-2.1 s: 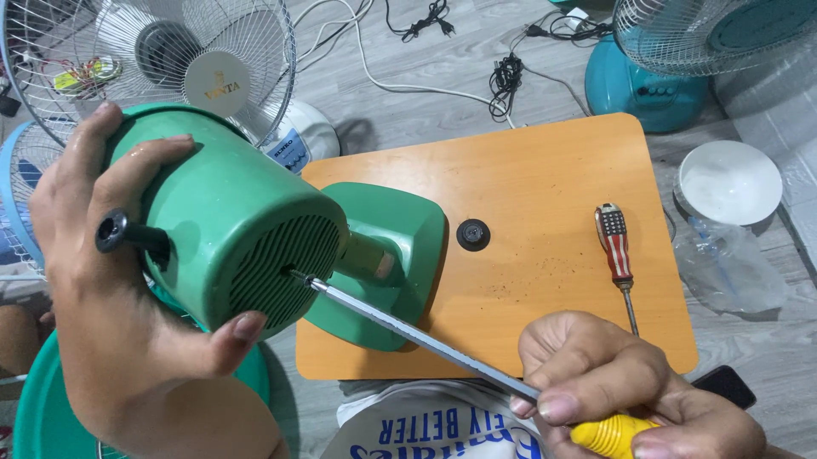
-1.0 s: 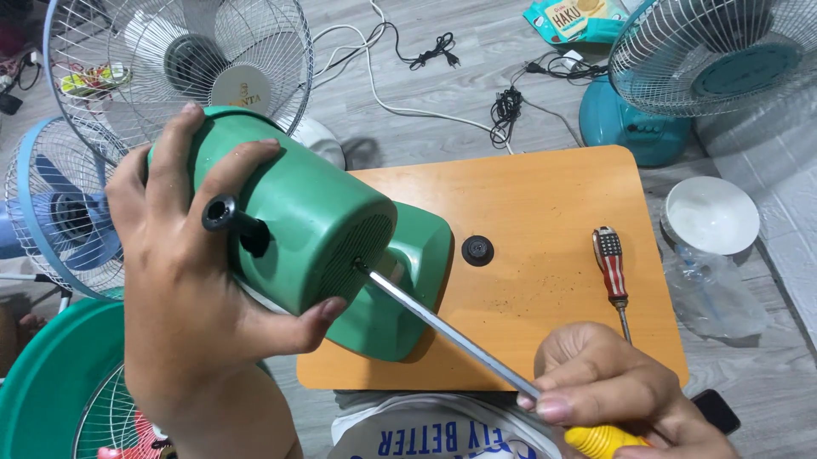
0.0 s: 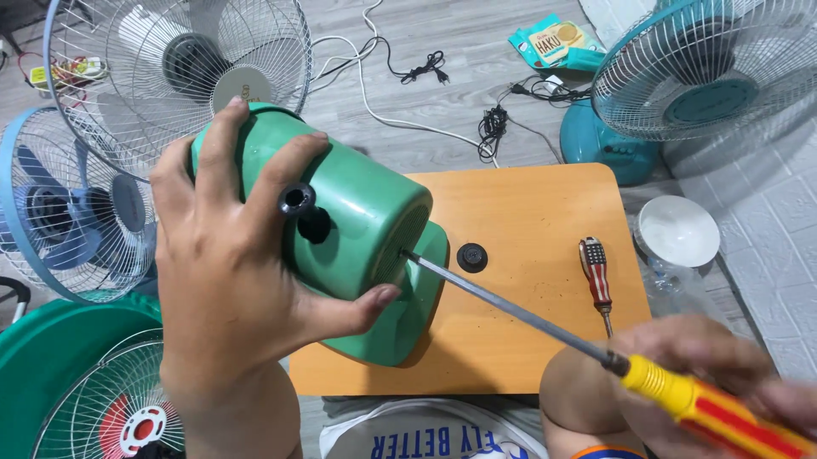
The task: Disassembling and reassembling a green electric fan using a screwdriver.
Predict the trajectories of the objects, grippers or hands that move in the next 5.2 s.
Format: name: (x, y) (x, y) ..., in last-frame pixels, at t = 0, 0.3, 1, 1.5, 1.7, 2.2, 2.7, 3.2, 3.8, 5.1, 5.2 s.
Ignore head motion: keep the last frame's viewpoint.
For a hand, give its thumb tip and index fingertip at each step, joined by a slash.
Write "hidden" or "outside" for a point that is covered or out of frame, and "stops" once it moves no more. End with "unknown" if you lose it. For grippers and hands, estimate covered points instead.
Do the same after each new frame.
green electric fan body: (357, 242) (363, 244) (368, 240) (368, 242) (369, 242) (349, 240) (339, 247) stops
yellow and red screwdriver: (619, 365) (632, 345) (600, 354) (601, 348) (601, 354) (603, 347) (600, 355) (605, 338) (603, 329) (618, 300) (606, 287)
left hand: (396, 275)/(323, 143) (407, 295)/(327, 147) (399, 280)/(316, 142) (400, 279)/(321, 141) (409, 301)/(312, 148) (404, 282)/(252, 182) (400, 279)/(220, 194) (407, 273)/(198, 210) (408, 270)/(210, 208) (417, 269)/(231, 207) (418, 269)/(229, 206)
right hand: outside/(806, 411) (711, 393)/(781, 370) (679, 442)/(769, 410) (703, 436)/(706, 414) (672, 447)/(730, 391) (677, 416)/(712, 366) (681, 430)/(705, 384) (724, 455)/(748, 420) (667, 424)/(726, 362) (662, 331)/(611, 293) (670, 329)/(601, 272)

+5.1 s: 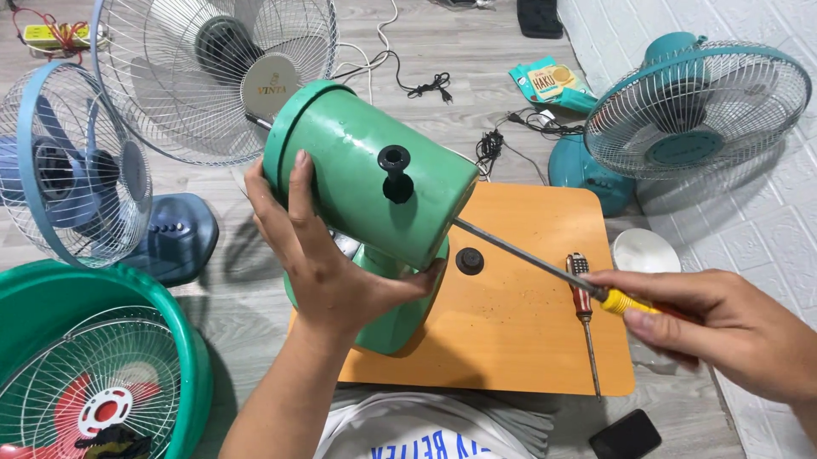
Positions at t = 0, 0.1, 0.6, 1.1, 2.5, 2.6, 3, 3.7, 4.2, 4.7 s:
green electric fan body: (380, 219) (380, 219) (379, 216) (375, 218) (387, 217) (384, 218) (392, 217) (410, 241) (421, 234) (404, 233)
yellow and red screwdriver: (600, 293) (593, 281) (605, 307) (610, 278) (694, 362) (745, 381) (620, 322) (548, 300) (533, 287) (531, 303)
black oscillation knob: (394, 167) (394, 167) (394, 167) (394, 167) (394, 167) (394, 167) (394, 167) (394, 167) (394, 167) (424, 186)
left hand: (440, 247)/(305, 163) (441, 248)/(303, 162) (458, 249)/(314, 163) (461, 248)/(307, 167) (457, 261)/(313, 186) (461, 251)/(312, 198) (460, 259)/(381, 216) (445, 241)/(450, 157) (482, 256)/(414, 143) (478, 248)/(397, 143)
right hand: (635, 319)/(594, 288) (642, 317)/(589, 268) (619, 337)/(566, 282) (634, 302)/(584, 251) (761, 442)/(716, 364) (774, 400)/(718, 400) (619, 359)/(621, 334) (547, 340)/(536, 318) (528, 317)/(526, 298) (468, 176)/(414, 163)

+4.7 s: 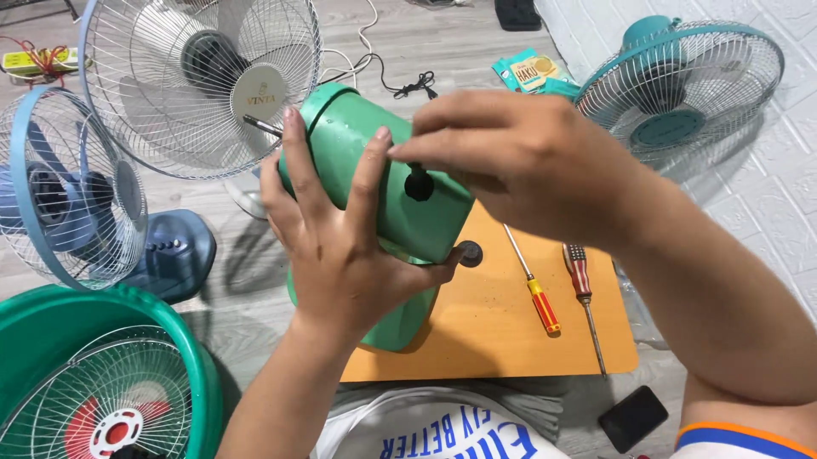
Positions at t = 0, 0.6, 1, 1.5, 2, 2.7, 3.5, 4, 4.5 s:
green electric fan body: (398, 223) (386, 230) (383, 244) (387, 237) (393, 213) (378, 223) (366, 233) stops
black oscillation knob: (417, 172) (396, 164) (405, 160) (417, 155) (429, 149) (444, 170) hidden hidden hidden
left hand: (470, 235)/(388, 135) (450, 251)/(373, 138) (432, 267)/(354, 146) (471, 242)/(374, 133) (489, 235)/(367, 143) (358, 188)/(353, 99) (283, 166)/(323, 100) (289, 154)/(316, 92) (287, 152)/(315, 88)
right hand: (458, 162)/(407, 151) (402, 160)/(425, 164) (336, 157)/(292, 112) (327, 156)/(342, 75) (430, 154)/(409, 131) (396, 126)/(403, 89) (247, 133)/(252, 39) (239, 143)/(258, 69) (254, 119)/(252, 67)

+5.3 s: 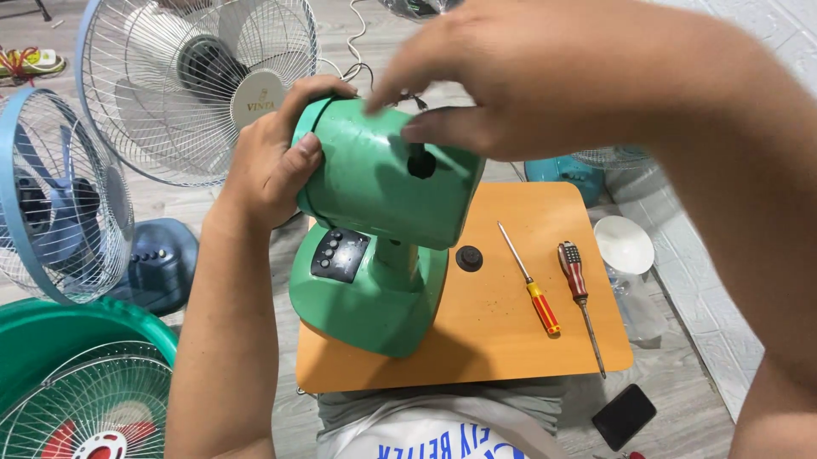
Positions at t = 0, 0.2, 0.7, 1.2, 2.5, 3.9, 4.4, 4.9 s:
green electric fan body: (380, 217) (381, 215) (382, 218) (382, 220) (383, 214) (386, 225) (387, 241) (383, 245)
black oscillation knob: (417, 145) (420, 143) (422, 142) (430, 113) hidden (438, 143) hidden hidden
left hand: (320, 154)/(346, 95) (321, 154)/(347, 97) (318, 155)/(346, 97) (320, 156)/(346, 96) (327, 142)/(348, 87) (335, 159)/(354, 102) (328, 169)/(333, 124) (326, 160)/(336, 105)
right hand: (428, 127)/(387, 106) (456, 121)/(414, 126) (449, 150)/(404, 132) (460, 118)/(412, 102) (389, 143)/(432, 90) (401, 163)/(449, 131) (300, 139)/(289, 83) (295, 131)/(299, 43)

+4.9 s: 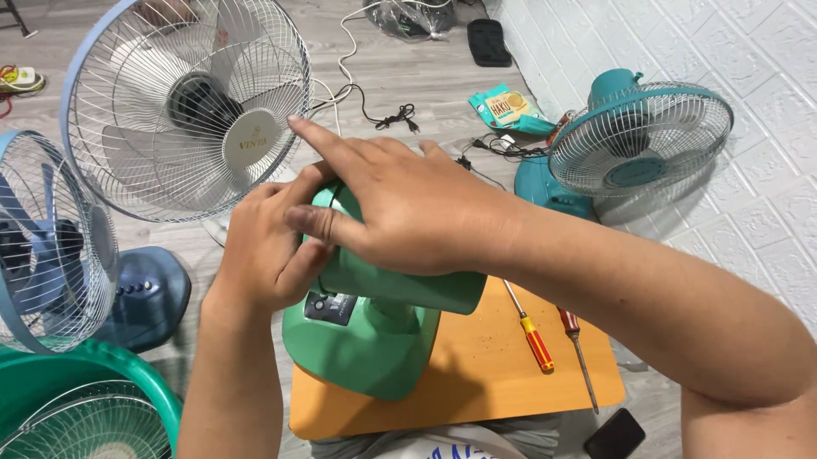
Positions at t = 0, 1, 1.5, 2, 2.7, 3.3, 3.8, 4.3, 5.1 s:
green electric fan body: (378, 293) (378, 277) (363, 263) (355, 216) (373, 237) (389, 238) (403, 230) (404, 261) (410, 253)
left hand: (332, 243)/(339, 175) (331, 244)/(354, 168) (347, 246)/(344, 170) (367, 268)/(318, 172) (302, 288)/(283, 253) (176, 380)/(107, 344) outside outside outside
right hand: (301, 219)/(304, 118) (487, 291)/(484, 230) (363, 312)/(397, 282) (395, 296)/(393, 252) (484, 316)/(478, 291) (438, 305)/(463, 255) (378, 253)/(412, 220) (413, 270)/(405, 222) (421, 254)/(416, 207)

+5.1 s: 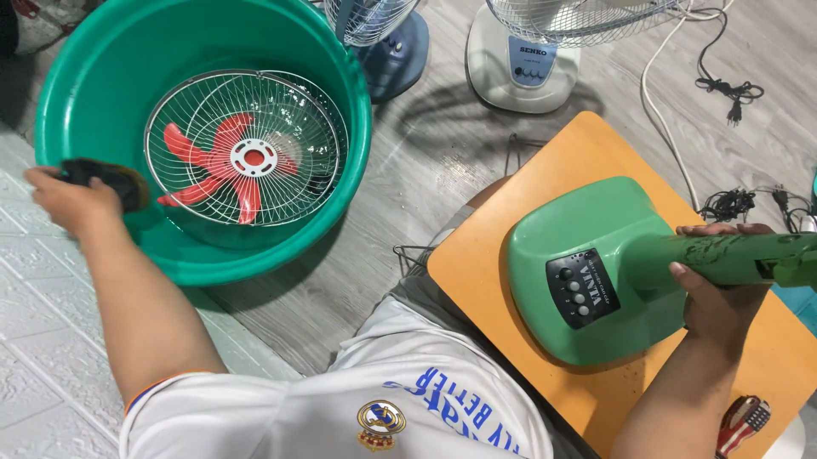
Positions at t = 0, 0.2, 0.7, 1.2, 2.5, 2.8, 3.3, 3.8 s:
round wire fan grille with white hub: (253, 158) (253, 158) (228, 145) (89, 84) (24, 73) (5, 42) (80, 84) (46, 106)
dark scouring sponge: (108, 185) (170, 190) (170, 197) stops
left hand: (90, 186)/(51, 171) (147, 182)/(140, 179) (144, 141)/(136, 142) (23, 151)/(31, 145) outside outside (15, 173)/(21, 149) (55, 187)/(57, 175)
right hand: (677, 272)/(744, 231) (682, 276)/(748, 232) (685, 273)/(755, 231) (682, 270)/(749, 228) (678, 269)/(742, 226) (675, 265)/(735, 225) (666, 264)/(724, 223) (664, 264)/(721, 223)

